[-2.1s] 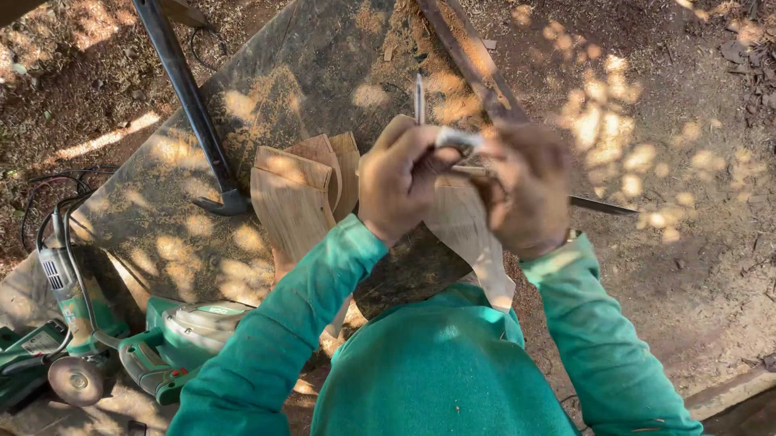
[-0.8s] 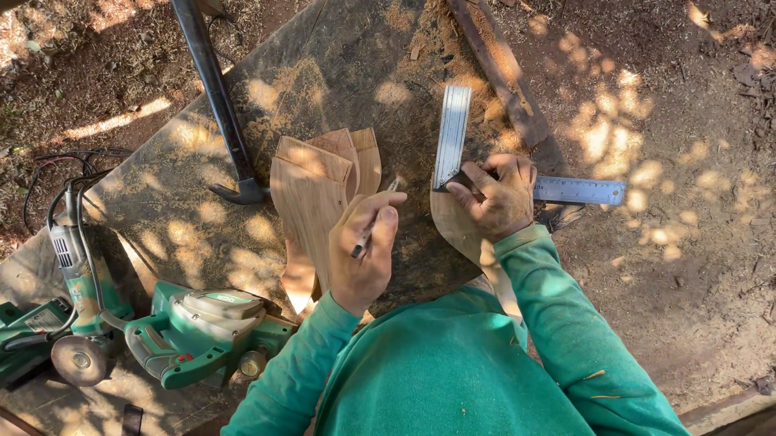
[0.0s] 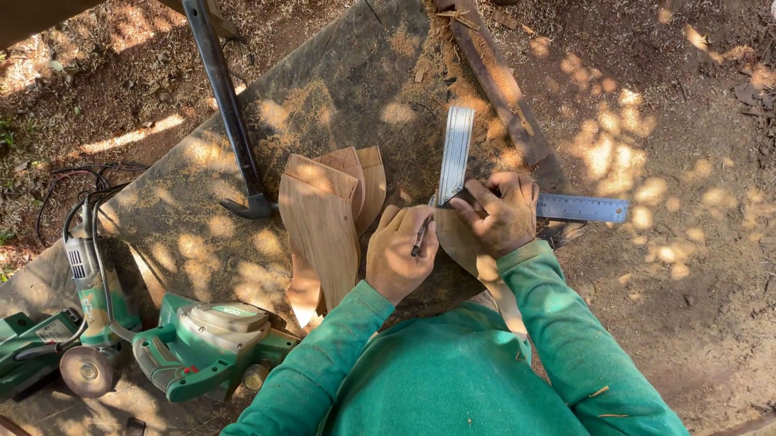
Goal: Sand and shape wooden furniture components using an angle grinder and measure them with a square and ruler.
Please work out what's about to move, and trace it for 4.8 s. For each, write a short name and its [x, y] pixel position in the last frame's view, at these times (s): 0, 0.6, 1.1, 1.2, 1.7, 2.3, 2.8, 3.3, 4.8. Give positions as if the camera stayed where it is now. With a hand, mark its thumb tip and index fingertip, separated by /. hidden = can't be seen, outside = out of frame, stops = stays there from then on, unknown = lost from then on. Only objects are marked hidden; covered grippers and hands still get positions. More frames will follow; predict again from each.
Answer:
metal try square: [515, 203] [514, 202] [524, 204] [548, 197] outside [613, 191] [533, 104] [554, 105] [482, 92]
silver pen: [424, 228] [426, 224] [403, 208] [389, 207] [451, 216] [508, 171] [450, 144] [490, 145] [450, 34]
curved wooden furniture leg: [475, 252] [475, 252] [475, 252] [475, 252] [497, 238] [549, 248] [540, 235] [533, 226] [523, 162]
left hand: [430, 224]/[433, 212] [432, 215]/[438, 207] [410, 201]/[416, 189] [402, 201]/[411, 188] [500, 256]/[476, 206] [524, 245]/[507, 198] [467, 182]/[459, 164] [513, 187]/[513, 150] [452, 89]/[460, 59]
right hand: [452, 197]/[469, 179] [452, 199]/[469, 182] [456, 197]/[473, 181] [469, 185]/[488, 174] outside [516, 225]/[518, 206] [458, 223]/[480, 149] [548, 143]/[550, 116] [436, 120]/[491, 57]

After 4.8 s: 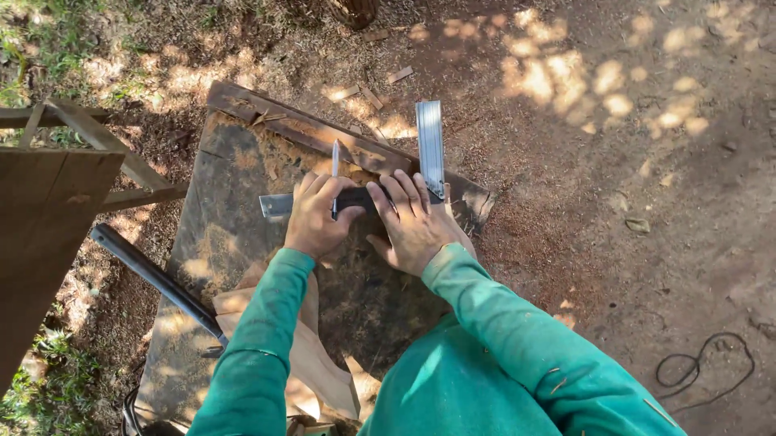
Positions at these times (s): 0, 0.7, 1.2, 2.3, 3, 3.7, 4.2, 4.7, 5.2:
metal try square: [388, 197] [390, 198] [391, 197] [394, 195] [393, 195] [407, 204] [522, 211] [516, 211] [515, 210]
silver pen: [335, 178] [338, 180] [337, 174] [341, 171] [340, 172] [353, 180] [361, 229] [374, 230] [374, 229]
left hand: [365, 210]/[355, 187] [371, 208]/[358, 184] [369, 206]/[359, 181] [368, 205]/[359, 180] [368, 206]/[358, 181] [382, 215]/[374, 188] [390, 231]/[374, 221] [404, 228]/[389, 225] [402, 229]/[388, 225]
right hand: [371, 237]/[371, 181] [369, 220]/[375, 174] [372, 218]/[377, 173] [378, 212]/[378, 173] [380, 212]/[377, 174] [409, 215]/[390, 180] [521, 209]/[517, 202] [507, 207]/[513, 217] [506, 202]/[513, 215]

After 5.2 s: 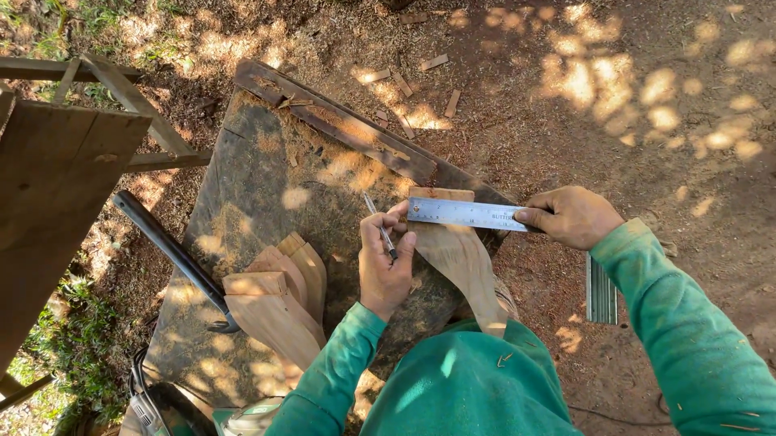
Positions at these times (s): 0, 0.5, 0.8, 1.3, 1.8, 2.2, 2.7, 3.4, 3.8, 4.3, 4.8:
metal try square: [531, 219] [532, 219] [530, 219] [530, 220] [528, 316] [401, 374] [365, 362] [362, 346] [360, 355] [407, 311] [437, 296]
silver pen: [381, 226] [383, 226] [382, 227] [385, 226] outside outside outside [197, 378] [193, 391] [270, 433] [370, 378]
curved wooden furniture leg: [279, 325] [279, 325] [279, 325] [279, 325] [279, 325] [307, 379] [303, 399] [278, 412] [278, 412] [295, 396] [389, 372]
left hand: [410, 229]/[396, 224] [410, 231]/[399, 225] [409, 231]/[399, 227] [412, 231]/[402, 225] [304, 408]/[271, 414] [314, 434]/outside [272, 424]/[243, 420] [225, 381]/[220, 366] [218, 394]/[215, 378] [332, 402]/[278, 417] [401, 408]/[377, 396]
right hand: [523, 210]/[528, 225] [523, 211]/[529, 227] [521, 211]/[528, 227] [521, 211]/[527, 229] [528, 318]/[526, 320] [392, 377]/[409, 372] [359, 358]/[367, 368] [357, 340]/[366, 352] [354, 342]/[363, 362] [406, 311]/[414, 317] [436, 297]/[449, 303]

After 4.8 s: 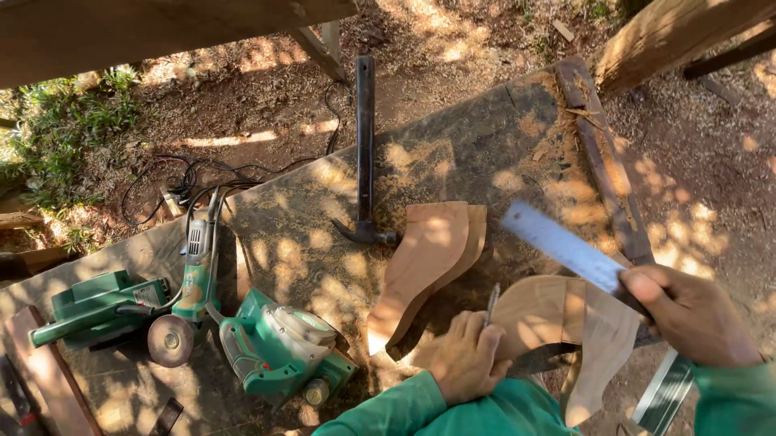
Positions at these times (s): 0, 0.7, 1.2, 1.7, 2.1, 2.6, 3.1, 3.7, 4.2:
metal try square: [618, 281] [533, 208] [528, 206] [528, 211] [527, 213] [556, 185] [596, 207] [562, 219] [549, 226]
silver pen: [490, 312] [390, 230] [389, 223] [390, 226] [388, 229] [383, 237] [491, 282] [415, 233] [417, 235]
curved wooden furniture leg: [515, 317] [501, 296] stops
curved wooden furniture leg: [418, 260] [418, 260] [418, 260] [418, 260] [418, 260] [431, 231] [521, 296] [512, 325] [512, 325]
left hand: [505, 354]/[493, 330] [435, 252]/[412, 232] [434, 246]/[411, 228] [433, 246]/[412, 233] [431, 244]/[413, 238] [444, 267]/[408, 245] [497, 330]/[491, 297] [456, 256]/[435, 242] [457, 259]/[438, 245]
right hand: [631, 279]/[617, 294] [525, 203]/[536, 217] [523, 204]/[530, 214] [523, 204]/[532, 220] [522, 202]/[531, 222] [562, 180]/[570, 206] [606, 202]/[602, 219] [550, 214]/[570, 232] [539, 221]/[550, 237]

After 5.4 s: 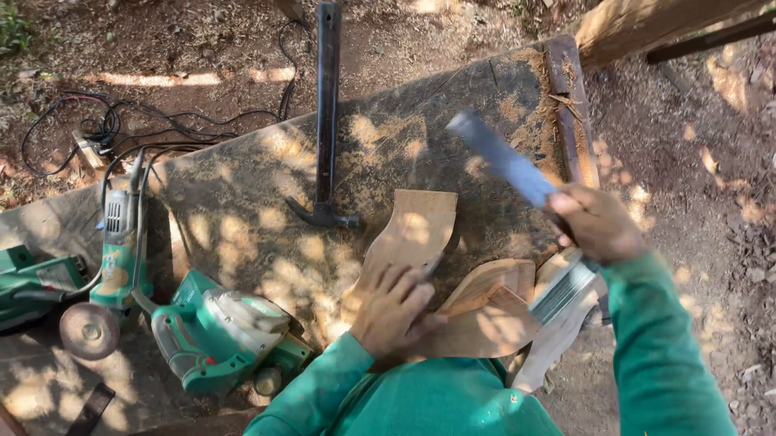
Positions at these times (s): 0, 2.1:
metal try square: [548, 200] [374, 229]
curved wooden furniture leg: [558, 325] [620, 285]
left hand: [443, 315]/[428, 289] [587, 346]/[547, 343]
right hand: [554, 198]/[547, 210] [742, 327]/[735, 319]

